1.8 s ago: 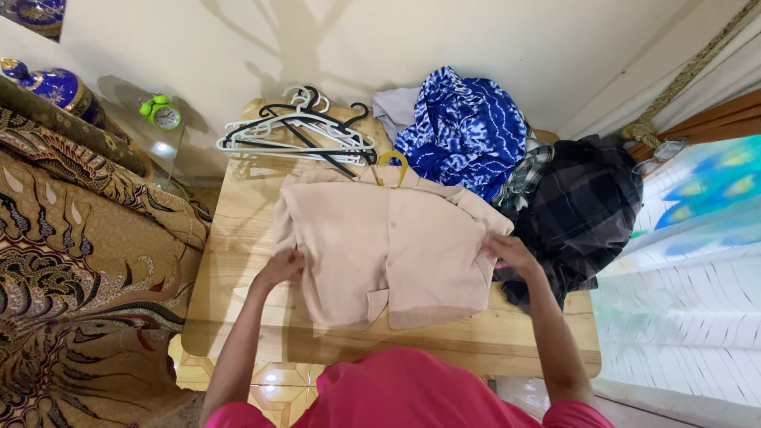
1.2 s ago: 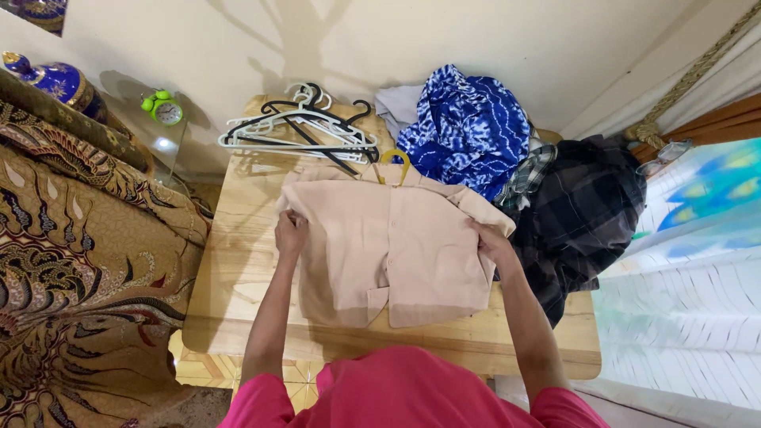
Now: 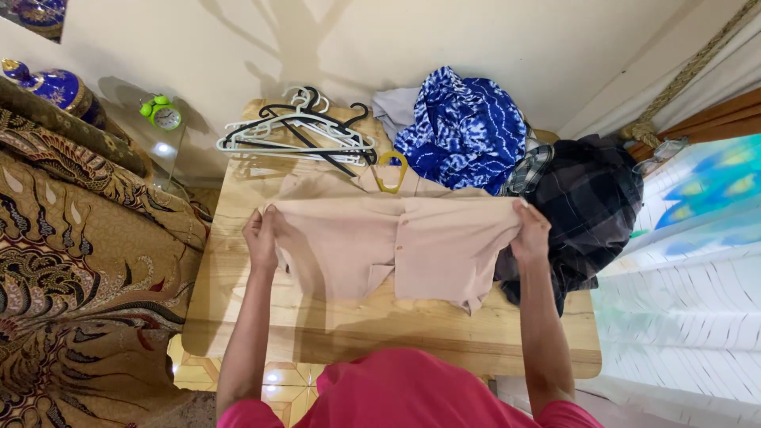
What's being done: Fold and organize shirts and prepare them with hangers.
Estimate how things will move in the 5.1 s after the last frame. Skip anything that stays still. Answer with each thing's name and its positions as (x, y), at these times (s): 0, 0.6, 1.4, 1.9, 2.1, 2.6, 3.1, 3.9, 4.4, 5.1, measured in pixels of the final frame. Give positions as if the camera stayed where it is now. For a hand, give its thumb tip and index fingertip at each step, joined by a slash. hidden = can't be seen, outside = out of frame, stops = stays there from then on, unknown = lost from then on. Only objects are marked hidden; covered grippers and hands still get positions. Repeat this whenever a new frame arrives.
beige button-up shirt: (395, 240) (400, 233) (391, 225) (392, 254) (391, 254) (391, 254) (391, 257) stops
yellow plastic hanger: (389, 174) (389, 174) (389, 174) (389, 174) (389, 174) (389, 174) (389, 185) (396, 188) stops
left hand: (271, 208)/(276, 209) (273, 168)/(272, 167) (281, 179)/(279, 182) (302, 239)/(296, 247) (316, 240)/(301, 240) (297, 244)/(290, 244) (314, 225)/(312, 223) (300, 209)/(297, 209) (333, 215)/(329, 205) (344, 233)/(333, 210)
right hand: (517, 203)/(513, 201) (534, 176)/(532, 173) (500, 179)/(501, 180) (483, 234)/(482, 240) (462, 235)/(479, 247) (478, 243)/(487, 251) (480, 217)/(480, 213) (487, 226)/(493, 223) (468, 223)/(470, 219) (448, 235)/(464, 213)

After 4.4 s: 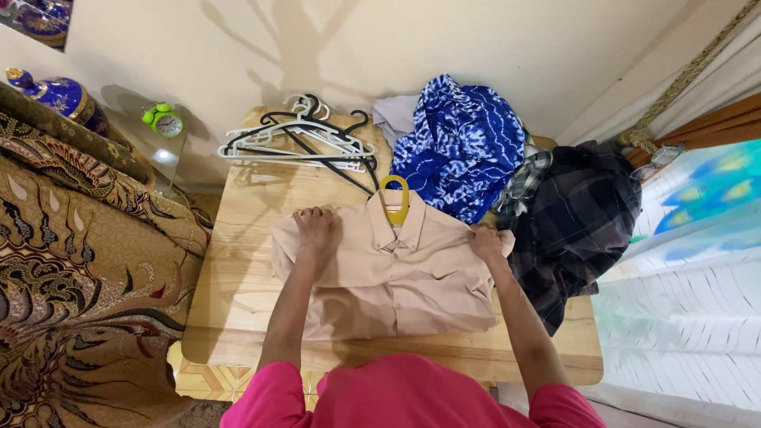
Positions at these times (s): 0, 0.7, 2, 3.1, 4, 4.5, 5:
beige button-up shirt: (395, 269) (394, 270) (394, 274) (392, 273) (393, 276) (391, 282) (389, 287)
yellow plastic hanger: (395, 201) (395, 201) (395, 201) (395, 201) (405, 206) (401, 231) (396, 243)
left hand: (333, 224)/(329, 215) (344, 243)/(334, 220) (334, 265)/(315, 244) (352, 230)/(343, 209) (344, 232)/(346, 218) (332, 244)/(340, 232) (370, 249)/(361, 232)
right hand: (469, 233)/(470, 229) (448, 245)/(465, 222) (445, 266)/(459, 244) (434, 238)/(448, 217) (446, 217)/(459, 198) (423, 221)/(420, 211) (417, 232)/(412, 231)

